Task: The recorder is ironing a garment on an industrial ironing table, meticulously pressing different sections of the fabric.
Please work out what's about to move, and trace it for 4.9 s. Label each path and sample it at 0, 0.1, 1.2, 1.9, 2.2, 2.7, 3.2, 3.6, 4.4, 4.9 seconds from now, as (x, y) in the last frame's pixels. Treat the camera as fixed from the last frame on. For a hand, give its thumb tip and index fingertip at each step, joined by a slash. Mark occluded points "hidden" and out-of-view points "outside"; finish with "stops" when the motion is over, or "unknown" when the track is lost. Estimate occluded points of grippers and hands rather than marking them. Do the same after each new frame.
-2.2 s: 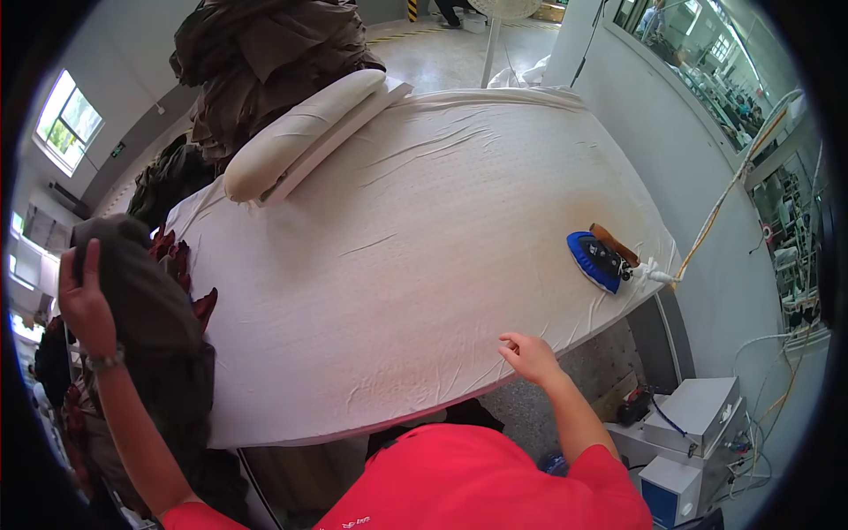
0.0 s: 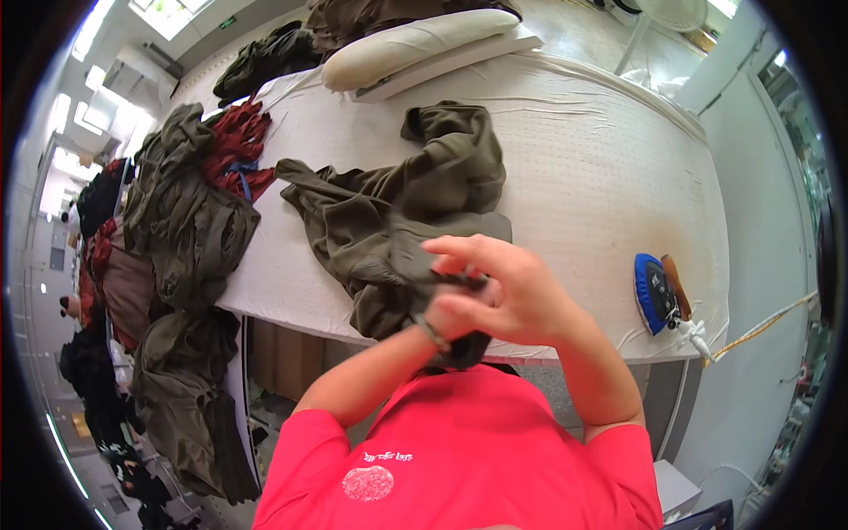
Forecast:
olive green hooded jacket: (404, 225) (417, 197) (273, 242) (277, 263) (268, 261) (261, 170) (381, 177) (522, 264) (460, 195) (443, 206)
white padded sleeve board: (421, 50) (421, 50) (421, 50) (436, 44) (463, 77) (521, 65) stops
left hand: (455, 288)/(470, 253) (432, 229)/(445, 220) (287, 300)/(282, 270) (253, 271)/(252, 260) (241, 252)/(237, 238) (269, 173)/(238, 149) (330, 62)/(158, 70) (183, 223)/(128, 230) (450, 131)/(407, 105) (421, 165)/(420, 160)
right hand: (450, 294)/(441, 252) (509, 262)/(508, 222) (441, 206)/(444, 180) (364, 81)/(365, 49) (429, 138)/(413, 99) (427, 309)/(433, 252) (491, 272)/(487, 253) (720, 194)/(725, 172) (572, 153)/(595, 150) (600, 165)/(596, 170)

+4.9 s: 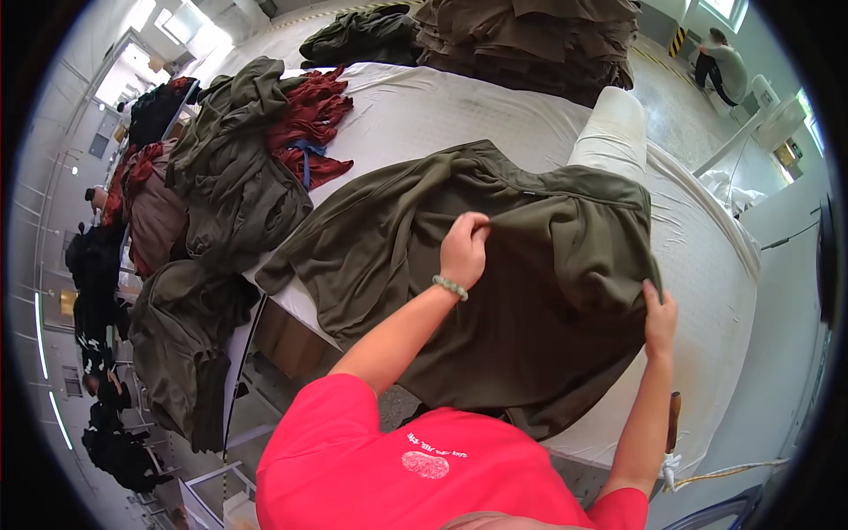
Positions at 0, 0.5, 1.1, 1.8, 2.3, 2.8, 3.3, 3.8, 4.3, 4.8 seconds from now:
olive green hooded jacket: (490, 272) (560, 281) (489, 305) (547, 245) (525, 253) (533, 249) (554, 281) stops
left hand: (484, 228)/(484, 222) (463, 174)/(461, 168) (507, 299)/(523, 283) (584, 182)/(566, 134) (520, 242)/(522, 212) (579, 206)/(586, 181) (546, 331)/(549, 317) outside outside outside
right hand: (650, 283)/(644, 282) (675, 335)/(677, 314) (605, 324)/(612, 315) (637, 211)/(658, 204) (602, 298)/(613, 285) (591, 217)/(608, 194) (576, 429)/(580, 423) (491, 486)/(492, 483) (480, 502)/(477, 500) (489, 498)/(488, 496)

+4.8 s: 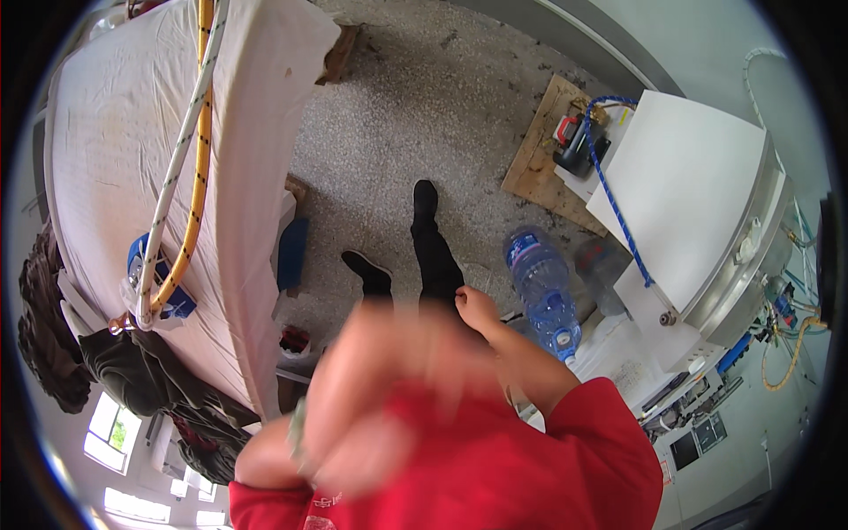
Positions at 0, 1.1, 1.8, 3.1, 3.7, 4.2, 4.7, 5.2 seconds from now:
blue steam iron: (156, 285) (156, 285) (156, 285) (156, 285) (139, 313) (137, 415) (126, 311) (118, 306)
left hand: (421, 408)/(454, 339) (239, 476)/(232, 448) (170, 421)/(157, 425) (152, 416)/(148, 414) (143, 402)/(130, 401) (178, 419)/(171, 416) (148, 421)/(141, 418) (121, 395)/(118, 390)
right hand: (457, 298)/(459, 292) (207, 471)/(208, 444) (143, 459)/(164, 452) (136, 315)/(101, 296) (132, 321)/(129, 309) (145, 419)/(138, 415) (117, 318)/(116, 298) (106, 378)/(91, 357)

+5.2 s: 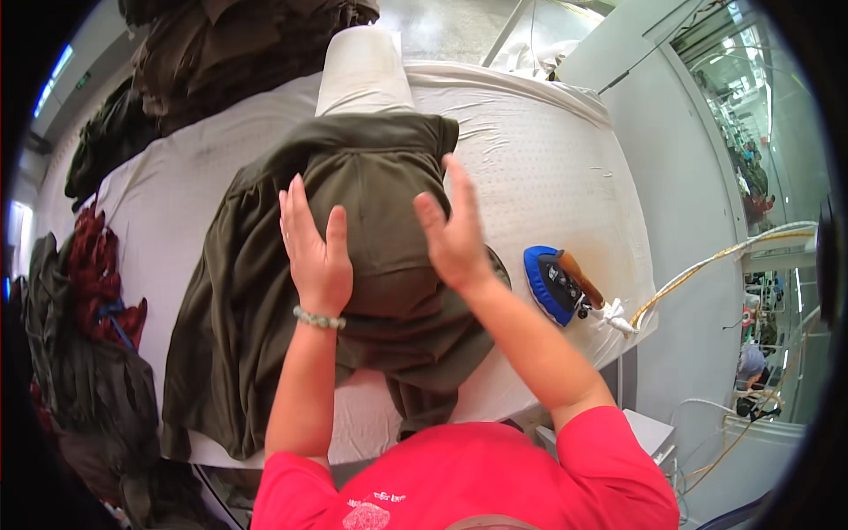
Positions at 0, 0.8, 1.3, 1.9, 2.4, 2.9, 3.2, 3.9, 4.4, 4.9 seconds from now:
olive green hooded jacket: (344, 278) (327, 280) (344, 382) (385, 310) (385, 293) (392, 301) (396, 281) stops
blue steam iron: (559, 284) (559, 284) (559, 284) (559, 284) (559, 284) (559, 284) (559, 284) (559, 284) (573, 325) (402, 266)
left hand: (344, 210)/(303, 178) (218, 253)/(203, 246) (159, 450)/(147, 429) (142, 315)/(118, 296) (362, 325)/(335, 302) (360, 232)/(346, 196) (353, 181)/(344, 152) (406, 261)/(401, 217) (372, 256)/(364, 213) (289, 348)/(279, 338)
right hand: (424, 197)/(448, 162) (420, 236)/(437, 243) (523, 331)/(546, 275) (588, 158)/(591, 137) (434, 280)/(432, 261) (389, 217)/(426, 166) (396, 162)/(424, 126) (548, 268)/(578, 238) (574, 324)/(586, 315) (430, 237)/(444, 216)

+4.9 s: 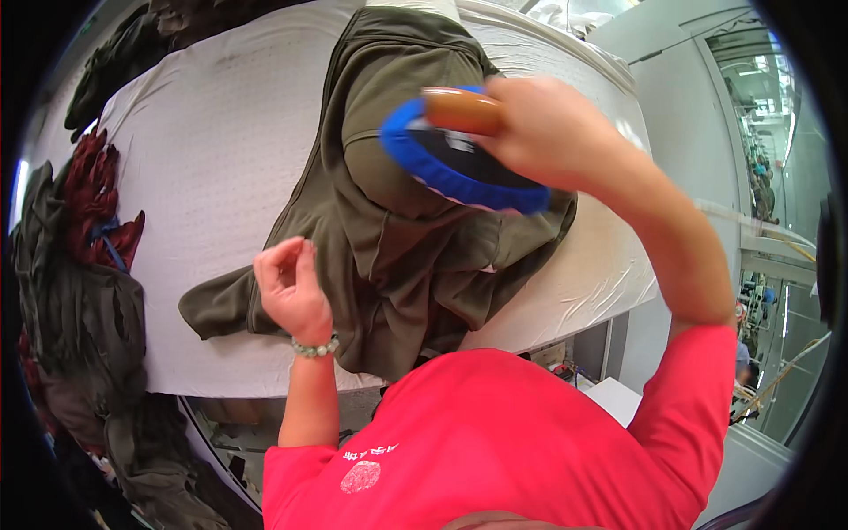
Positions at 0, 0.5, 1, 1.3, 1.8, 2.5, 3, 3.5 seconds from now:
olive green hooded jacket: (398, 219) (398, 219) (398, 219) (398, 219) (398, 219) (399, 181) (363, 280) (338, 322)
white padded sleeve board: (411, 7) (411, 7) (411, 7) (411, 7) (411, 7) (411, 7) (411, 7) (377, 51)
blue steam iron: (457, 148) (538, 193) (603, 252) (607, 253) (607, 255) (612, 249) stops
left hand: (304, 244)/(295, 232) (298, 251)/(314, 237) (406, 121)/(374, 76) unknown
right hand: (483, 132)/(495, 118) (559, 204)/(565, 164) (603, 243)/(605, 242) (602, 245)/(601, 243) (594, 242)/(598, 236) (516, 133)/(532, 119) (525, 414)/(505, 409) (388, 93)/(417, 73)

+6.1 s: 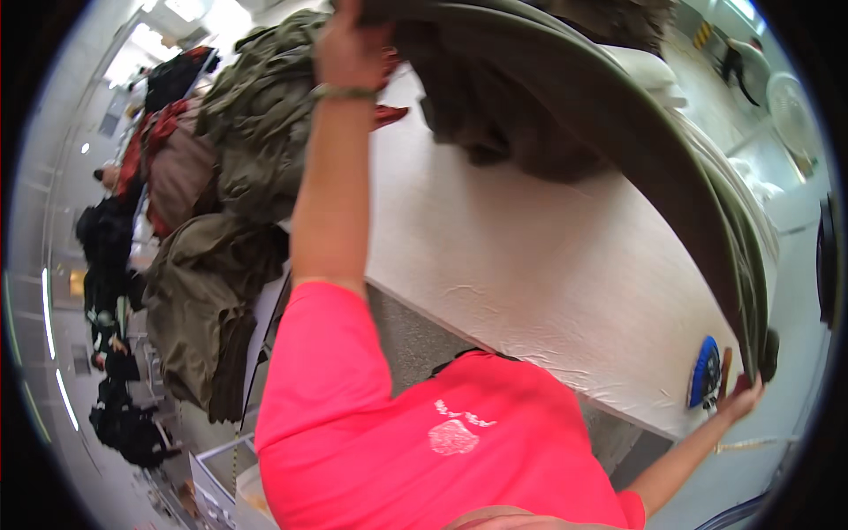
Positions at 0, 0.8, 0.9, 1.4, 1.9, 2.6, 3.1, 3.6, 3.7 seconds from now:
olive green hooded jacket: (570, 99) (526, 207) (526, 211) (556, 234) (565, 245) (543, 248) (545, 243) (586, 218) (608, 169)
left hand: (374, 19)/(384, 4) (475, 270)/(470, 276) (468, 271)/(464, 277) (447, 255)/(444, 260) (455, 226)/(449, 233) (473, 284)/(449, 289) (473, 281)/(467, 290) (472, 137)/(458, 144) (451, 117)/(434, 119)
right hand: (754, 382)/(755, 376) (709, 361)/(733, 353) (709, 359)/(734, 352) (679, 366)/(687, 358) (670, 373)/(678, 344) (675, 381)/(682, 367) (695, 386)/(695, 371) (733, 339)/(732, 327) (757, 327)/(753, 313)

